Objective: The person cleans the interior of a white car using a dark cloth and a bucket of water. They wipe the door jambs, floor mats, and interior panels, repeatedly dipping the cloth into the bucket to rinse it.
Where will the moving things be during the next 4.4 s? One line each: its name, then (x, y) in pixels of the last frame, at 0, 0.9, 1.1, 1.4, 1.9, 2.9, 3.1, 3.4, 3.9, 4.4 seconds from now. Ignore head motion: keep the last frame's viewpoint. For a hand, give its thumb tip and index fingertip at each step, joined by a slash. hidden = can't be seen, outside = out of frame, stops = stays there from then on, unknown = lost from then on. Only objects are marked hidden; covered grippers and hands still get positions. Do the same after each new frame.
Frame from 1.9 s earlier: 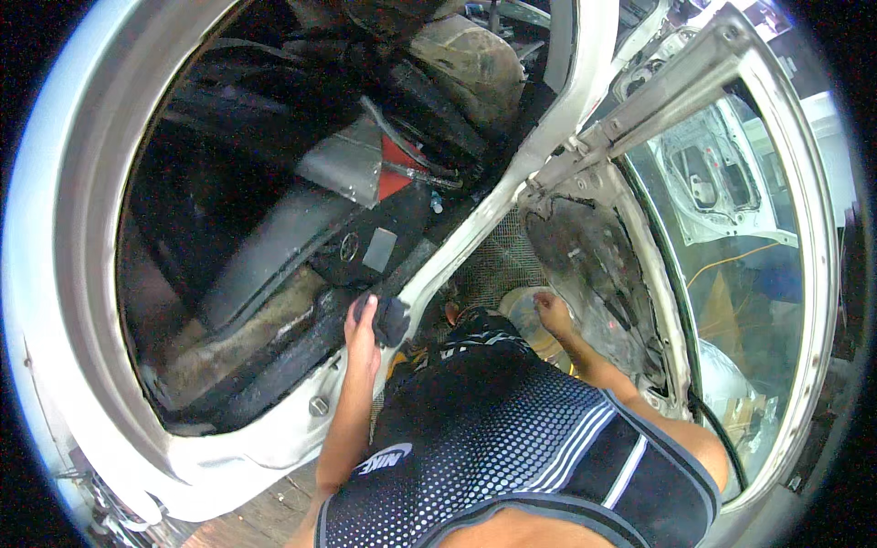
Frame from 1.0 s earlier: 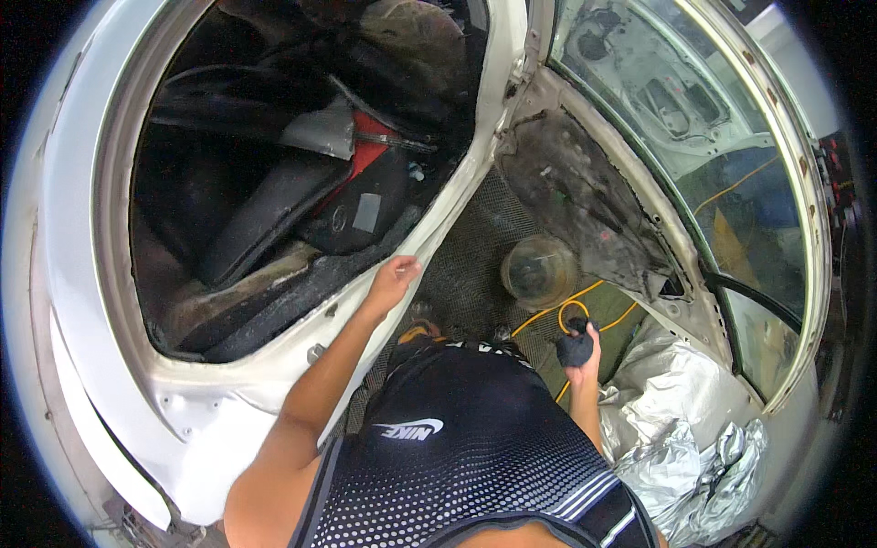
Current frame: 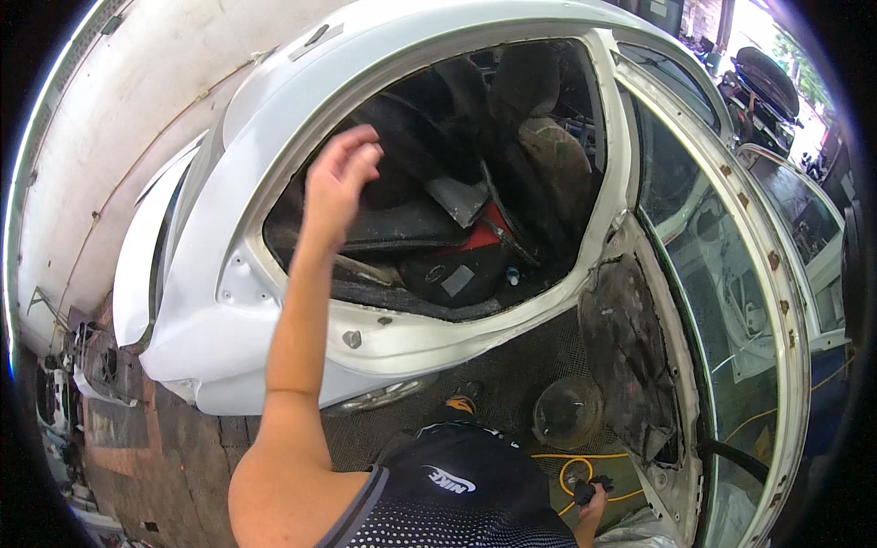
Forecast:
dark cloth: (589, 490) (538, 499) (576, 468) (575, 446) (560, 418) (554, 412) (554, 411) (563, 387) (605, 218) hidden
small dark strip of sandpaper: hidden hidden hidden (566, 324) (557, 343) (579, 318) (576, 308) (572, 304) (613, 232) hidden
right hand: (595, 484)/(594, 487) (564, 495)/(550, 492) (594, 475)/(583, 475) (585, 437)/(579, 438) (570, 406)/(566, 410) (559, 403)/(557, 404) (557, 402)/(561, 403) (559, 379)/(567, 381) (607, 224)/(613, 216) (618, 211)/(622, 207)

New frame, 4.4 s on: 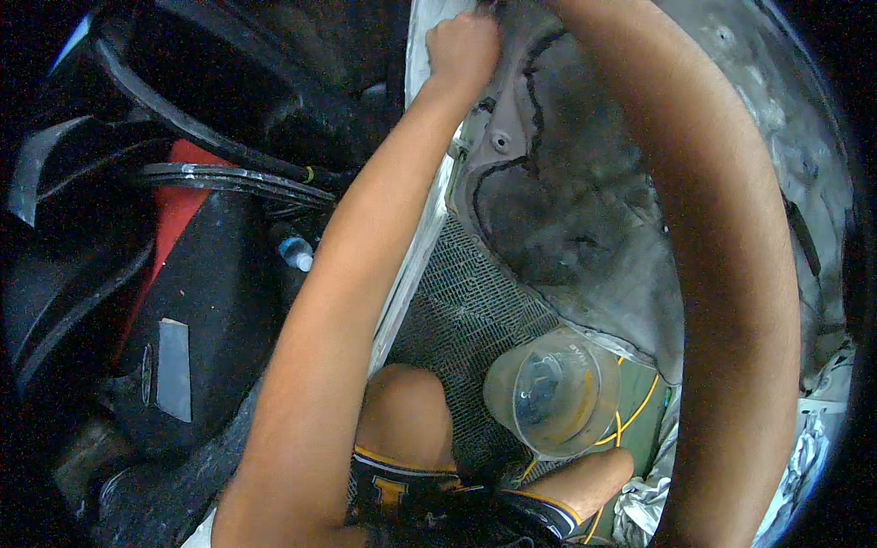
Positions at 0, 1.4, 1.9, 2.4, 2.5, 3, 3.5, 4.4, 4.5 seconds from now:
dark cloth: hidden (479, 209) (528, 394) (520, 389) (529, 384) (519, 360) (481, 311) (521, 328) (521, 328)
small dark strip of sandpaper: hidden hidden (417, 188) (430, 252) (431, 256) (486, 287) (461, 270) hidden hidden
left hand: (482, 42)/(479, 42) (418, 149)/(427, 130) (419, 204)/(411, 199) (430, 263)/(426, 257) (434, 264)/(430, 258) (482, 293)/(479, 290) (466, 272)/(465, 270) (493, 9)/(489, 9) (492, 9)/(488, 7)
right hand: outside (496, 222)/(487, 190) (519, 381)/(524, 376) (514, 375)/(507, 376) (530, 369)/(519, 369) (519, 332)/(515, 322) (485, 282)/(480, 282) (513, 321)/(519, 317) (513, 320)/(518, 317)

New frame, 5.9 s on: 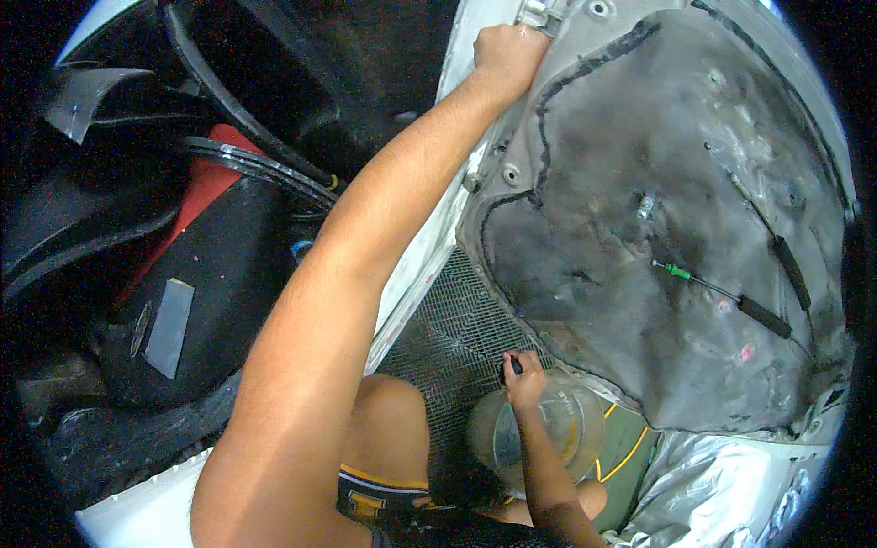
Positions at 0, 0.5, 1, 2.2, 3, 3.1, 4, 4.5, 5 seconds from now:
small dark strip of sandpaper: hidden hidden hidden (505, 74) (503, 63) (503, 70) (522, 59) hidden hidden
left hand: (524, 54)/(523, 51) (497, 91)/(491, 91) (500, 107)/(492, 103) (508, 88)/(497, 86) (503, 74)/(495, 69) (502, 80)/(494, 75) (517, 67)/(511, 64) (516, 53)/(511, 55) (513, 67)/(507, 62)

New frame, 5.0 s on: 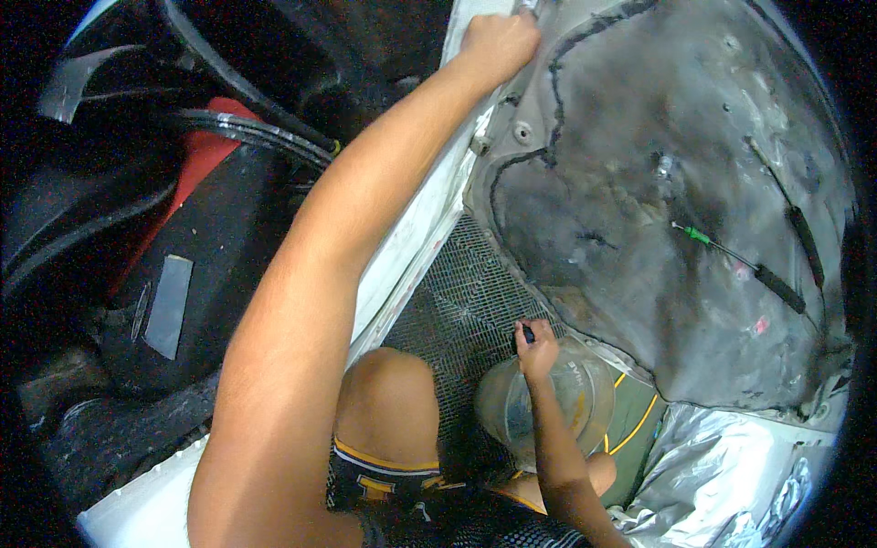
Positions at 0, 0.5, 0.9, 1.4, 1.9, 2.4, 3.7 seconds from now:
dark cloth: (526, 336) (522, 334) (526, 335) (525, 333) (522, 385) (515, 406) hidden
small dark strip of sandpaper: hidden hidden hidden (517, 24) (467, 106) (419, 198) (447, 197)
left hand: (520, 31)/(514, 27) (495, 74)/(491, 65) (492, 72)/(488, 68) (494, 29)/(484, 22) (418, 121)/(431, 97) (422, 178)/(424, 159) (445, 203)/(450, 195)
right hand: (518, 326)/(524, 326) (515, 325)/(522, 324) (521, 326)/(525, 323) (518, 325)/(524, 323) (543, 369)/(531, 367) (532, 373)/(523, 376) (440, 69)/(434, 55)

